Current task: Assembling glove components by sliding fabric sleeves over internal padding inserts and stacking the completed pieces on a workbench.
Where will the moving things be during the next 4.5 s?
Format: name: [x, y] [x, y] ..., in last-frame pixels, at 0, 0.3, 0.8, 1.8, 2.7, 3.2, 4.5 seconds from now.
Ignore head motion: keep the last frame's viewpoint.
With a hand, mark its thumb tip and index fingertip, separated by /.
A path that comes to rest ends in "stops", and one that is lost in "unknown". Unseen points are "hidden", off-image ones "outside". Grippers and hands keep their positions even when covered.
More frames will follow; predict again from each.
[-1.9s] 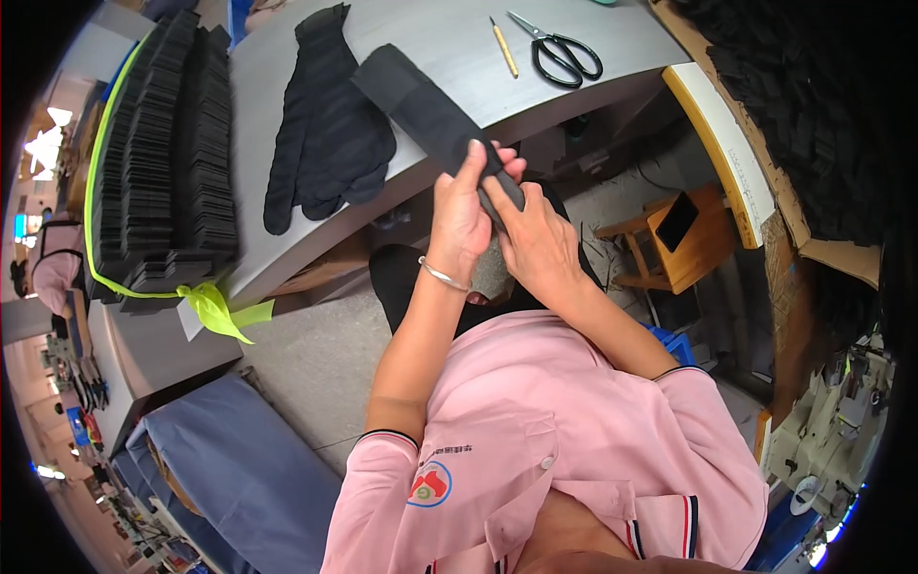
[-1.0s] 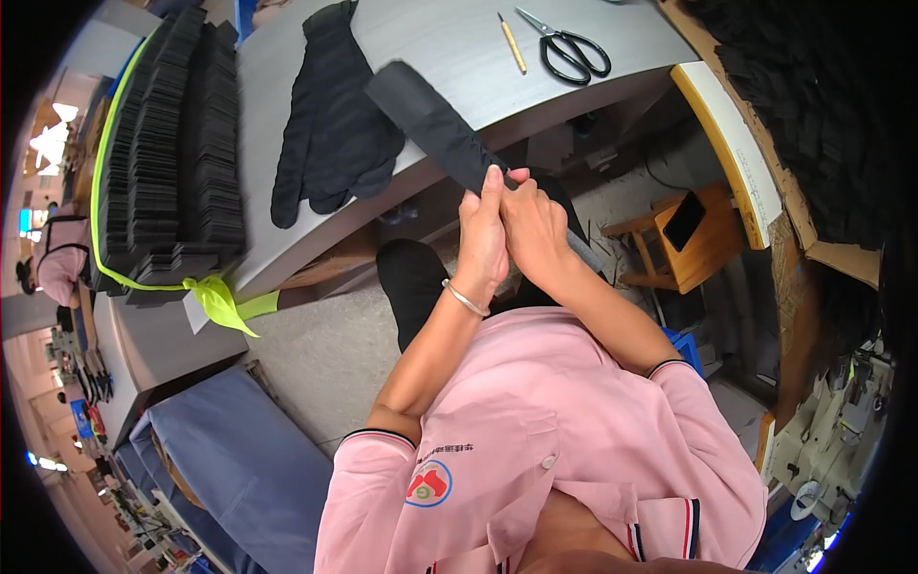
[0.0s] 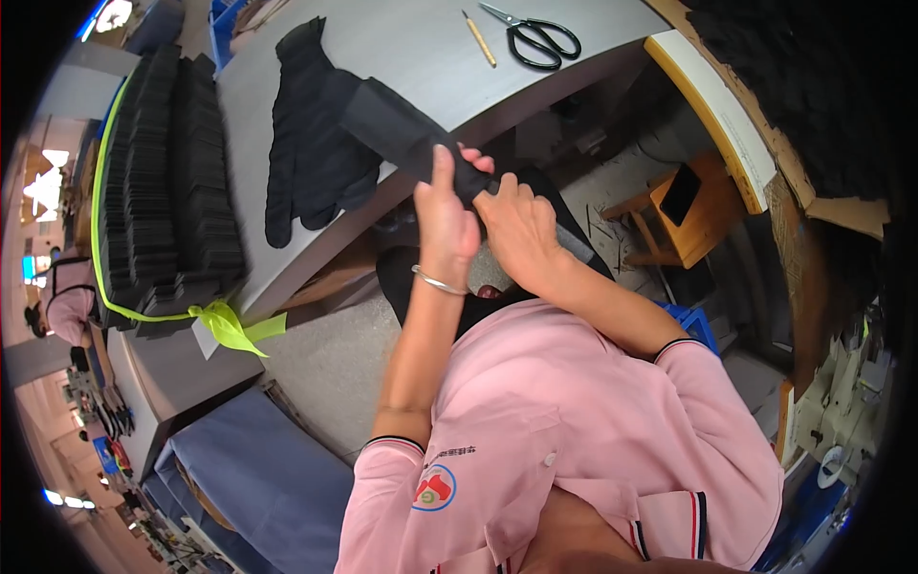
black fabric sleeve: [416, 139] [409, 120] [428, 96] [439, 109] [441, 110] [444, 126] [439, 152]
gray foam padding strip: [571, 244] [544, 232] [500, 213] [501, 231] [500, 223] [500, 241] hidden
left hand: [437, 146]/[461, 150] [435, 130]/[458, 137] [460, 121]/[475, 125] [478, 158]/[496, 163] [441, 133]/[482, 132] [472, 177]/[502, 184] [483, 252]/[500, 236]
right hand: [489, 212]/[487, 202] [488, 200]/[487, 181] [387, 45]/[398, 62] [397, 49]/[424, 64] [394, 46]/[424, 60] [389, 50]/[417, 59] [391, 43]/[409, 52]

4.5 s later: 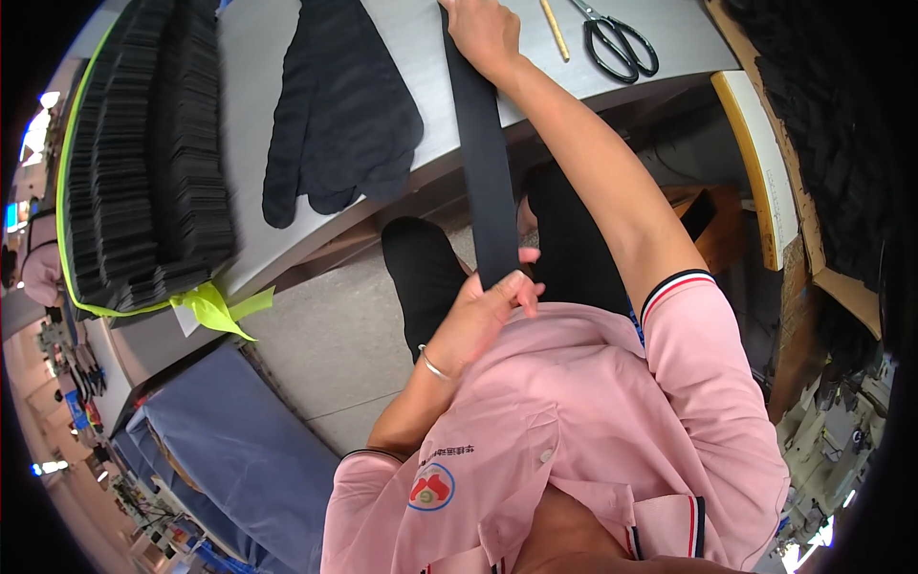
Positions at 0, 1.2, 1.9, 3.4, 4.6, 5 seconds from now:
black fabric sleeve: [483, 143] [455, 156] [478, 144] [487, 92] [505, 227] [548, 111]
left hand: [522, 272]/[536, 252] [435, 299]/[427, 283] [474, 248]/[459, 234] [528, 134]/[521, 129] [496, 177]/[495, 165] [557, 241]/[561, 223]
right hand: [442, 2]/[460, 16] outside/[462, 11] [465, 5]/[481, 13] [538, 239]/[557, 251] [516, 157]/[512, 155] outside

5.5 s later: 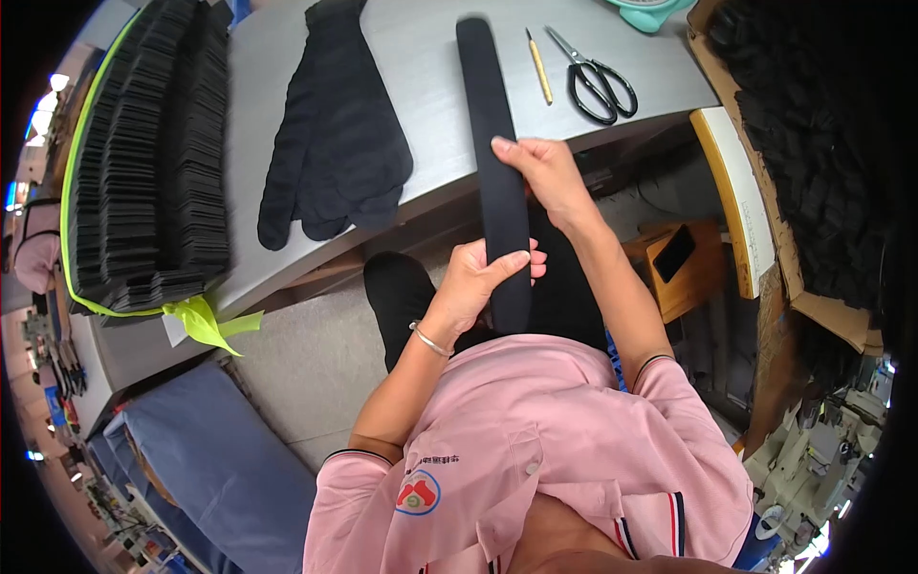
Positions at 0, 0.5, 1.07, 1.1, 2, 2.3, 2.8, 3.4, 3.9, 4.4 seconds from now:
black fabric sleeve: [498, 172] [473, 160] [485, 161] [483, 156] [637, 256] [665, 390] hidden hidden hidden hidden
stack of black fabric sleeves: [337, 132] [337, 132] [337, 132] [337, 132] [337, 132] [337, 132] [337, 132] [337, 132] [359, 118] [356, 115]
left hand: [527, 254]/[534, 245] [520, 270]/[530, 274] [516, 227]/[502, 198] [529, 222]/[508, 179] [481, 80]/[457, 64] [510, 86]/[480, 59] [402, 127]/[373, 105] [408, 144]/[391, 115] [337, 132]/[305, 116] [358, 123]/[330, 93]
right hand: [493, 143]/[499, 169] [478, 163]/[509, 186] [526, 240]/[546, 262] [529, 243]/[547, 264] [626, 350]/[627, 348] [609, 442]/[608, 440] [608, 373]/[607, 374] [687, 236]/[684, 230] [469, 158]/[464, 127] [385, 159]/[395, 113]

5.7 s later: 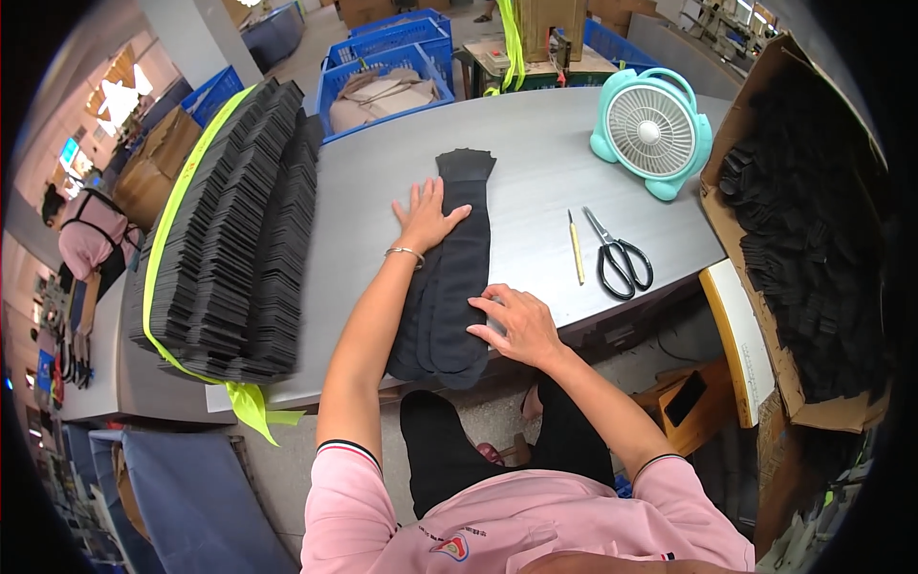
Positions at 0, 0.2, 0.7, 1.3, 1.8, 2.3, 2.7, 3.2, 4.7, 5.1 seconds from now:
stack of black fabric sleeves: [449, 270] [441, 270] [449, 264] [409, 275] [427, 266] [404, 268] stops
gray foam padding strip: hidden hidden hidden hidden hidden hidden hidden hidden [495, 360] [484, 380]
left hand: [468, 213]/[433, 181] [452, 191]/[430, 180] [461, 178]/[453, 184] [395, 189]/[353, 174] [452, 188]/[411, 165] [467, 234]/[434, 200] [452, 249]/[422, 216] unknown
right hand: [474, 329]/[478, 304] [467, 332]/[470, 306] [472, 332]/[475, 304] [471, 332]/[473, 306] [472, 330]/[474, 305] [473, 331]/[477, 307] [460, 334]/[464, 311] [635, 317]/[633, 315] [547, 434]/[542, 431] [588, 417]/[585, 407]

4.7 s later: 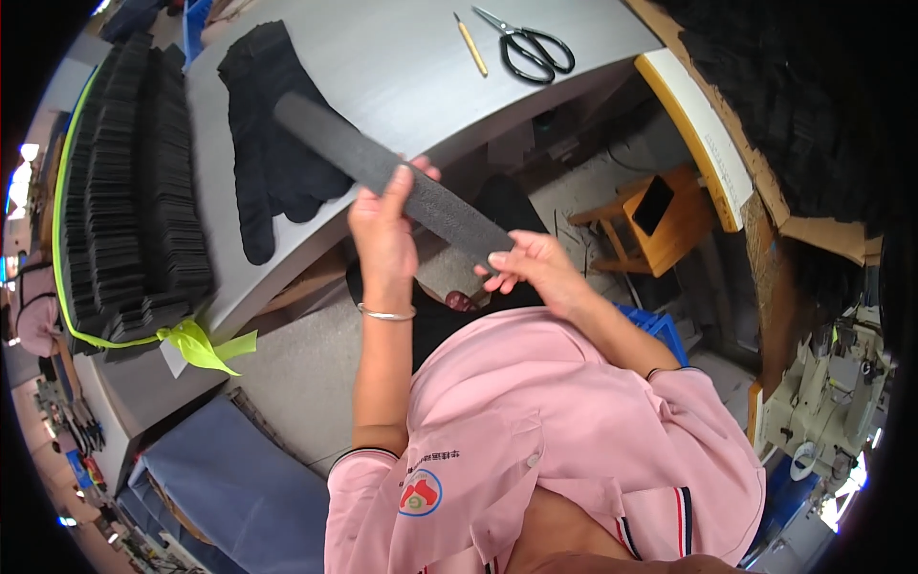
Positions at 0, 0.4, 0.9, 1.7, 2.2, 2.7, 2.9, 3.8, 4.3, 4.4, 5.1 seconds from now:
gray foam padding strip: [404, 184] [401, 211] [423, 211] [490, 222] [520, 162] [521, 165] [525, 167] [524, 169] [521, 167] [518, 164] [536, 190]
black fabric sleeve: hidden hidden hidden hidden hidden [346, 71] [358, 88] [360, 86] [358, 87] [353, 86] [367, 84]
left hand: [403, 169]/[405, 162] [279, 209]/[279, 198] [269, 242]/[273, 228] [402, 215]/[400, 198] [324, 215]/[315, 187] [381, 145]/[379, 135] [401, 175]/[399, 164] [405, 170]/[399, 161] [400, 167]/[396, 158] [393, 165]/[390, 157] [385, 158]/[395, 148]
right hand: [495, 257]/[490, 256] [540, 228]/[535, 219] [562, 205]/[560, 191] [440, 248]/[418, 211] [420, 153]/[412, 124] [424, 150]/[420, 123] [428, 153]/[418, 125] [428, 151]/[420, 125] [428, 150]/[420, 124] [427, 152]/[419, 125] [432, 171]/[430, 128]

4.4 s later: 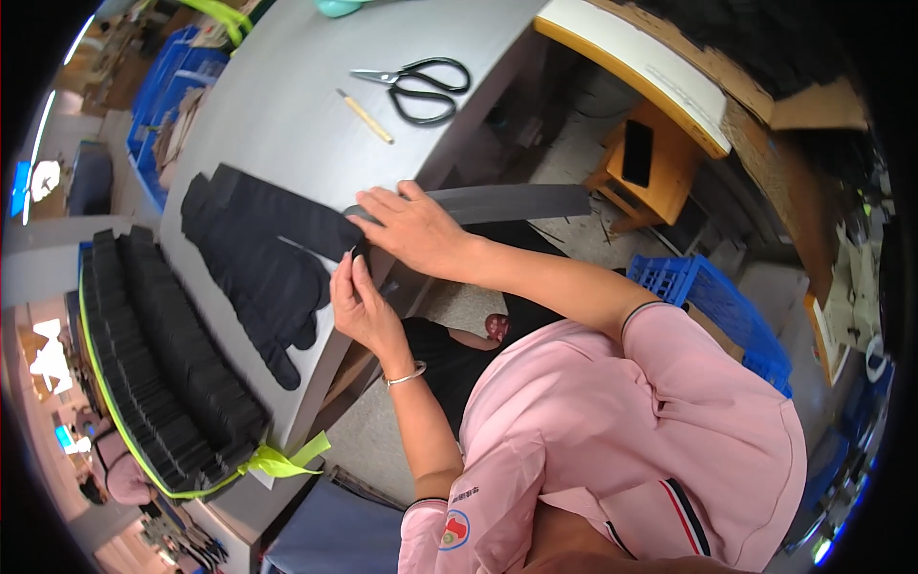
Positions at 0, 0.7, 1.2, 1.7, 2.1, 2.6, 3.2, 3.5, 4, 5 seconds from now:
gray foam padding strip: [470, 204] [481, 244] [488, 255] [506, 269] [412, 276] [417, 284] [437, 288] [467, 307] [493, 361] [494, 275]
black fabric sleeve: [287, 212] [289, 218] [298, 224] [301, 225] [310, 228] [331, 240] [431, 303] [445, 326] [466, 325] [333, 203]
left hand: [356, 264]/[353, 255] [341, 272]/[347, 255] [376, 291]/[361, 267] [375, 290]/[365, 272] [360, 287]/[368, 270] [440, 292]/[444, 285] [409, 297]/[423, 283] [404, 303]/[420, 294] [405, 284]/[444, 262] [269, 189]/[278, 192]
right hand: [381, 236]/[362, 216] [383, 268]/[361, 230] [385, 278]/[366, 243] [386, 282]/[382, 259] [397, 279]/[395, 265] [409, 289]/[396, 251] [419, 279]/[404, 244] [440, 298]/[424, 281] [484, 354]/[488, 334] [437, 244]/[438, 235]

